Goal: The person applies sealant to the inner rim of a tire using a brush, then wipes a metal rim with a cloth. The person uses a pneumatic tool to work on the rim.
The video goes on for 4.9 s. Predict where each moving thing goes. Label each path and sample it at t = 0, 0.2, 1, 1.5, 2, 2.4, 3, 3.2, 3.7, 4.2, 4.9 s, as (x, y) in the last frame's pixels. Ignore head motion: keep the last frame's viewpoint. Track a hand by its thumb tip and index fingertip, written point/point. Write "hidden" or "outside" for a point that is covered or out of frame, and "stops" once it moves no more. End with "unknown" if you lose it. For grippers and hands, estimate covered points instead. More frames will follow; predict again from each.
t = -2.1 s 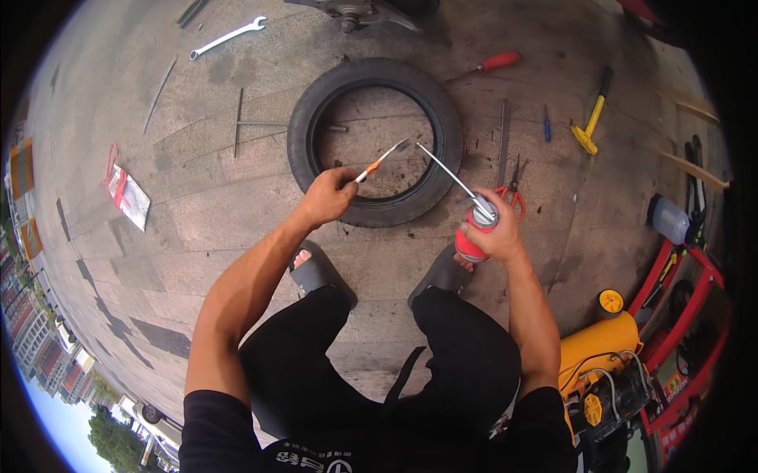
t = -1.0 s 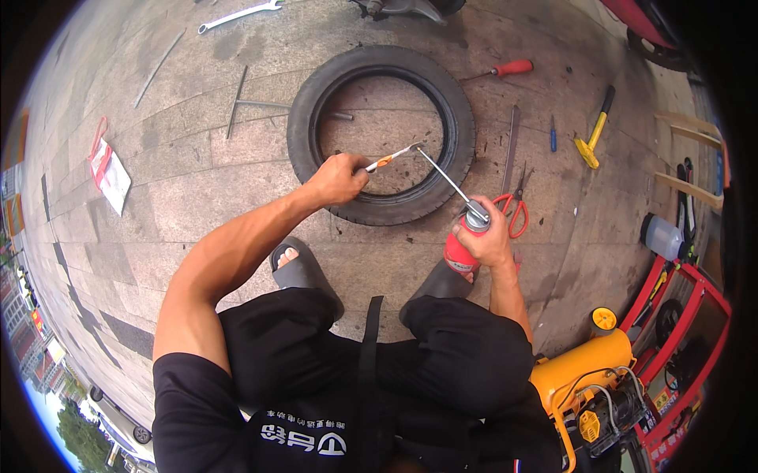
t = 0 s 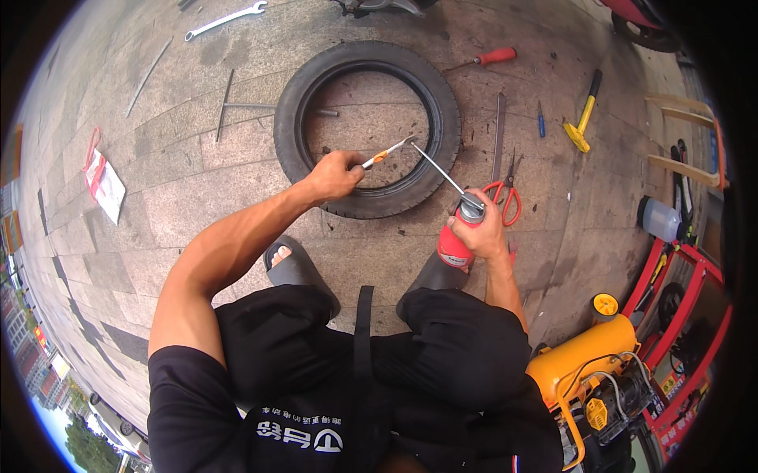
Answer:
white and orange toothbrush: (381, 156) (381, 157) (380, 157) (383, 160) (395, 175) (395, 176) (395, 177) (394, 178) (384, 175) (352, 184) (324, 161)
red oil can with long spout: (459, 234) (459, 234) (451, 230) (453, 232) (461, 247) (461, 249) (460, 250) (481, 241) (529, 246) stops
left hand: (359, 171)/(366, 166) (357, 170)/(365, 166) (358, 170)/(365, 170) (361, 173)/(367, 171) (373, 187)/(380, 185) (373, 189)/(379, 187) (372, 188)/(379, 185) (371, 190)/(376, 183) (360, 186)/(366, 178) (326, 190)/(333, 184) (329, 183)/(327, 175)
right hand: (450, 220)/(461, 199) (448, 219)/(459, 201) (444, 215)/(456, 199) (447, 216)/(457, 200) (454, 232)/(466, 215) (454, 234)/(466, 218) (455, 236)/(467, 215) (488, 228)/(506, 210) (539, 236)/(554, 243) (521, 267)/(536, 271) (352, 207)/(350, 189)

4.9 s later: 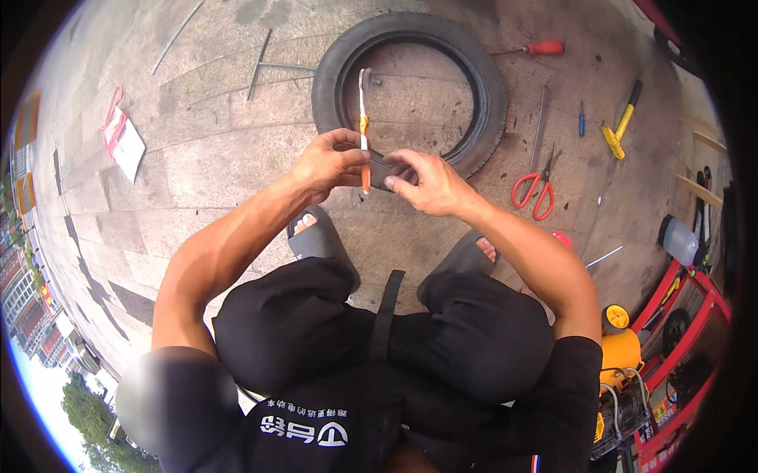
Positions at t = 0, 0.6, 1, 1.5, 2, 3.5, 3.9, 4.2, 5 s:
white and orange toothbrush: (364, 128) (443, 44) (505, 76) (502, 126) (405, 28) (489, 119) (481, 135) (476, 160) (342, 84)
left hand: (367, 152)/(364, 144) (418, 211)/(420, 207) (424, 204)/(427, 198) (412, 220)/(413, 213) (399, 223)/(398, 217) (404, 228)/(402, 224) (405, 229)/(403, 224) (405, 227)/(403, 224) (400, 232)/(401, 228)
right hand: (391, 182)/(389, 162) (481, 43)/(467, 32) (529, 79)/(532, 78) (529, 130)/(528, 128) (419, 13)/(420, 11) (519, 134)/(515, 127) (514, 160)/(510, 151) (507, 184)/(505, 178) (347, 66)/(362, 53)

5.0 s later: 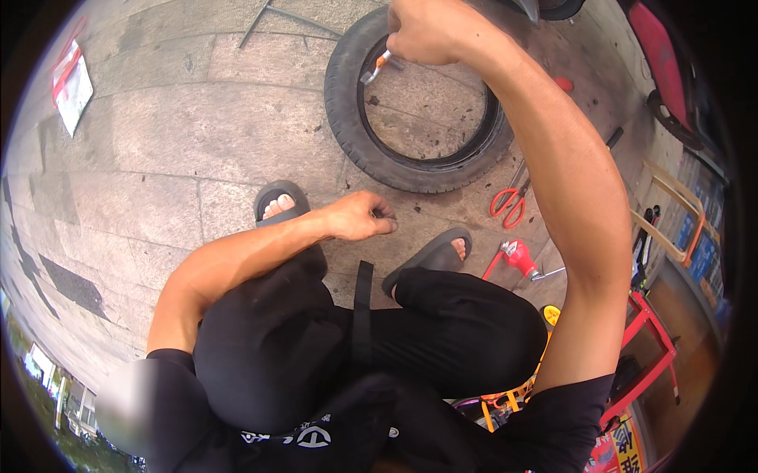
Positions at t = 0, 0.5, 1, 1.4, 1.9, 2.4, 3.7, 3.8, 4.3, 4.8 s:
black rubber tire: (420, 101) (420, 101) (420, 101) (416, 94) (474, 87) (440, 130) (429, 120) stops
white and orange toothbrush: (381, 61) (475, 32) (515, 128) (545, 157) (595, 192) (550, 163) (502, 179) (487, 192) (431, 166) (401, 89)
left hand: (392, 228)/(388, 222) (394, 227)/(386, 220) (412, 205)/(434, 180) (328, 104)/(314, 104) (438, 113)/(406, 49) (354, 179)/(382, 180) (360, 171)/(330, 113) stops
right hand: (398, 44)/(415, 35) (502, 26)/(508, 31) (544, 134)/(548, 140) (569, 184)/(562, 185) (595, 229)/(588, 218) (564, 196)/(559, 190) (524, 197)/(528, 196) (508, 210)/(514, 211) (459, 177)/(453, 162) (426, 80)/(428, 71)

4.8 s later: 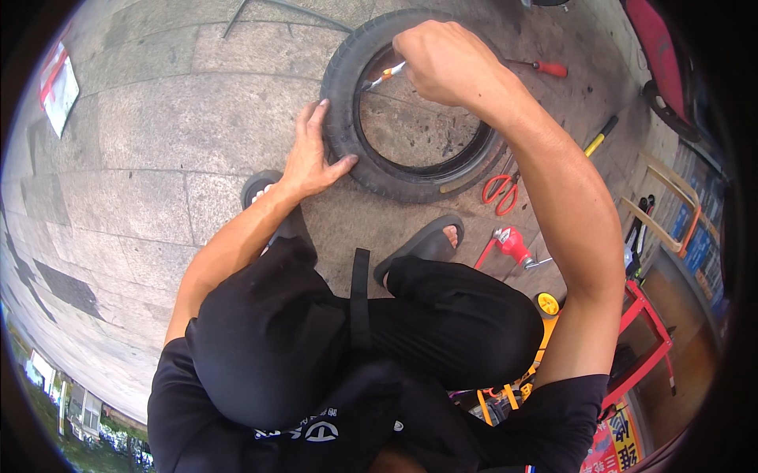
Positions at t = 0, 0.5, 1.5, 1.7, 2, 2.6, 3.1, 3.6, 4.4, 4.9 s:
white and orange toothbrush: (388, 73) (489, 55) (396, 154) (419, 177) (482, 174) (388, 105) (487, 54) (495, 56) (515, 106) (398, 77)
right hand: (414, 64)/(416, 55) (520, 63)/(526, 59) (421, 183)/(414, 170) (451, 212)/(439, 193) (505, 204)/(499, 192) (399, 106)/(398, 95) (511, 51)/(509, 56) (514, 56)/(515, 56) (532, 108)/(539, 107) (416, 103)/(414, 95)

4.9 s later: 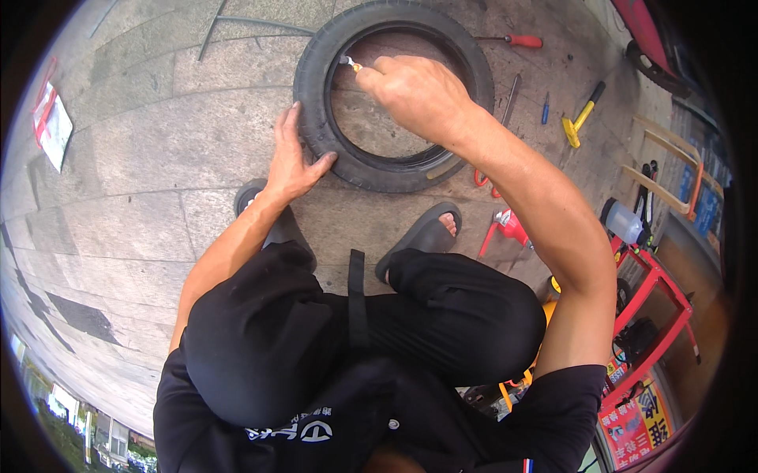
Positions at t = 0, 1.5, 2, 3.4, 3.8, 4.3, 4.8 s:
black rubber tire: (394, 96) (451, 68) (427, 43) (379, 48) (359, 42) (304, 41) (292, 47)
white and orange toothbrush: (356, 67) (535, 164) stops
red-handled scissors: (487, 179) (487, 179) (493, 161) (474, 174) (487, 208) stops
left hand: (330, 154)/(295, 103) (311, 89)/(295, 37) (280, 100)/(232, 37) (301, 105)/(229, 42) (255, 90)/(212, 48) (184, 120)/(180, 92) (182, 117)/(179, 92)
right hand: (381, 90)/(379, 83) (520, 172)/(529, 178) (478, 170)/(499, 166) (458, 182)/(477, 166) (479, 212)/(496, 210) (464, 211)/(481, 202) (454, 212)/(467, 201)

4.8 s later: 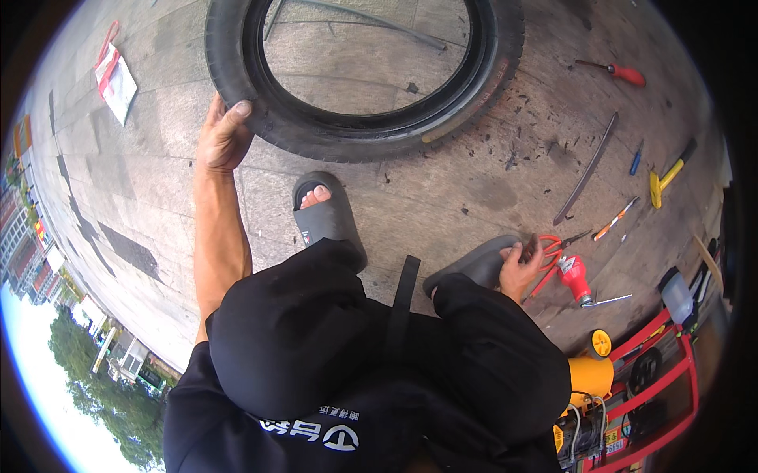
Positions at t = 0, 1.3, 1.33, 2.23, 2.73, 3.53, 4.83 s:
black rubber tire: (365, 41) (417, 94) (418, 93) (474, 130) (470, 124) (473, 121) (400, 68)
white and orange toothbrush: (615, 220) (616, 213) (616, 212) (464, 183) (479, 165) (461, 165) (386, 199)
left hand: (241, 104)/(242, 74) (275, 199)/(258, 138) (275, 199)/(259, 139) (342, 231)/(284, 112) (340, 227)/(277, 107) (348, 223)/(283, 101) (286, 166)/(249, 96)
right hand: (518, 244)/(534, 236) (600, 228)/(607, 237) (600, 226)/(607, 236) (480, 197)/(476, 177) (487, 192)/(485, 170) (490, 195)/(485, 172) (420, 227)/(405, 208)

